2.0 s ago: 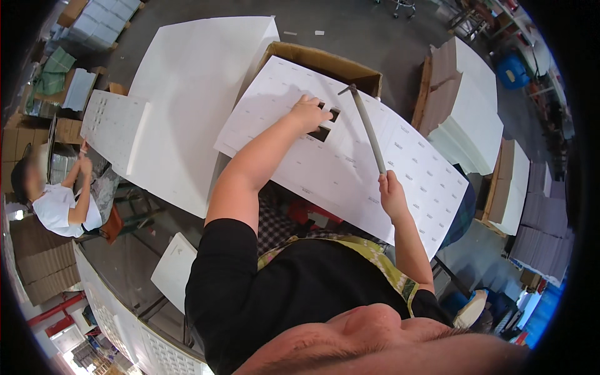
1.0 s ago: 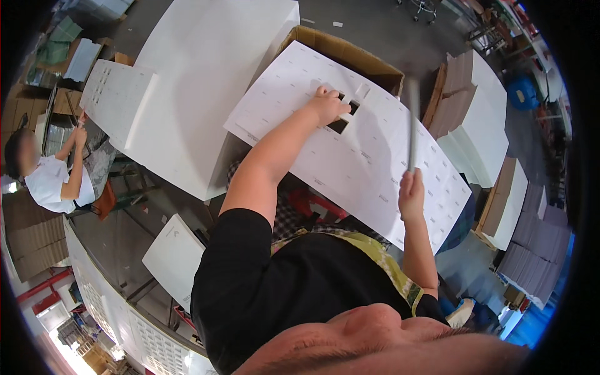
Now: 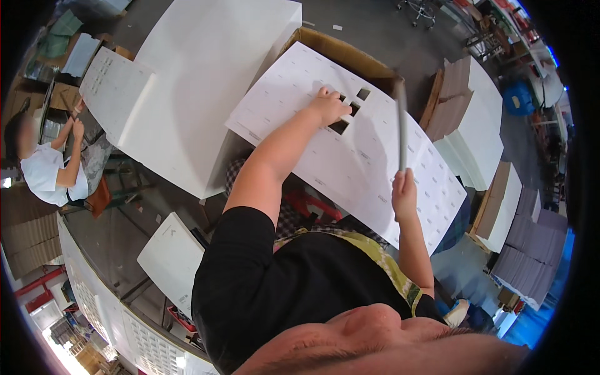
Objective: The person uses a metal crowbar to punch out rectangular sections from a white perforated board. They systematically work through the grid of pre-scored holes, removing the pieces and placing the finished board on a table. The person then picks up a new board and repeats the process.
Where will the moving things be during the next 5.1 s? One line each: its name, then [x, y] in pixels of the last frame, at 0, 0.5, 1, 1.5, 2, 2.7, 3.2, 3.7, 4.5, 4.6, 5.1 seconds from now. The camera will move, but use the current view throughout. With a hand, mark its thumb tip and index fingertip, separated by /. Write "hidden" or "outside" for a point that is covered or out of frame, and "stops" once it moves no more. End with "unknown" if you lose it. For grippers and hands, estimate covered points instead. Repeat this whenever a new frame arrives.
metal crowbar-like pick hammer: [402, 129] [386, 116] [414, 127] [380, 118] [428, 96] [406, 83] [415, 80] [423, 82] [420, 83] [425, 79] [371, 93]
white perforated board stack: [350, 148] [350, 147] [350, 149] [350, 148] [350, 148] [351, 141] [355, 134] [361, 128] stops
left hand: [337, 118]/[342, 115] [338, 118]/[342, 115] [338, 118]/[343, 115] [338, 118]/[343, 115] [337, 115]/[344, 113] [268, 64]/[257, 73] [276, 58]/[264, 68] [289, 49]/[277, 60] [302, 42]/[294, 50] stops
right hand: [397, 172]/[397, 179] [389, 160]/[390, 164] [395, 159]/[395, 163] [387, 157]/[389, 162] [417, 133]/[422, 140] [407, 113]/[410, 116] [415, 113]/[417, 117] [420, 112]/[421, 116] [420, 112]/[422, 116] [421, 113]/[424, 117] [388, 134]/[389, 141]

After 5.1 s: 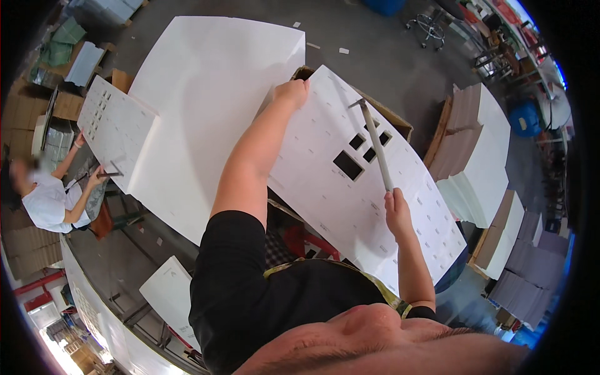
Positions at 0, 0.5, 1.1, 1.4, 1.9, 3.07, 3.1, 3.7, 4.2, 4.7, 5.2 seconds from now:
metal crowbar-like pick hammer: [377, 147] [418, 146] [388, 146] [381, 148] [427, 154] [387, 144] [391, 144] [386, 143] [388, 144] [410, 155] [401, 150]
left hand: [307, 82]/[300, 93] [309, 80]/[303, 94] [310, 80]/[304, 93] [310, 81]/[305, 96] [310, 81]/[305, 94] [310, 82]/[305, 96] [310, 82]/[305, 95] [310, 80]/[305, 92] [311, 81]/[305, 96] [342, 82]/[345, 79] [353, 103]/[353, 102]
right hand: [390, 194]/[391, 199] [396, 197]/[397, 200] [395, 196]/[395, 200] [392, 196]/[393, 200] [399, 193]/[397, 198] [390, 191]/[393, 195] [392, 191]/[394, 196] [392, 188]/[395, 192] [390, 190]/[394, 194] [402, 189]/[396, 196] [396, 186]/[390, 193]

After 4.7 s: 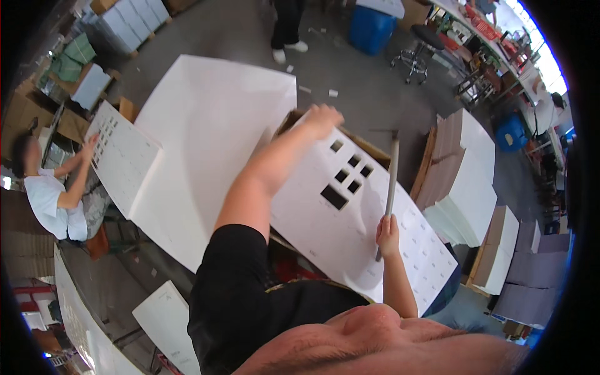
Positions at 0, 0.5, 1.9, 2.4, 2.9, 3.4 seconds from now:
metal crowbar-like pick hammer: [392, 184] [383, 181] [350, 171] [346, 172] [374, 160] [368, 181]
left hand: [328, 122]/[331, 120] [339, 141]/[339, 140] [298, 124]/[288, 129] [299, 125]/[291, 131] stops
right hand: [386, 216]/[381, 223] [380, 213]/[375, 220] [359, 204]/[358, 211] [361, 209]/[365, 213] [370, 203]/[372, 207] [369, 206]/[370, 210]

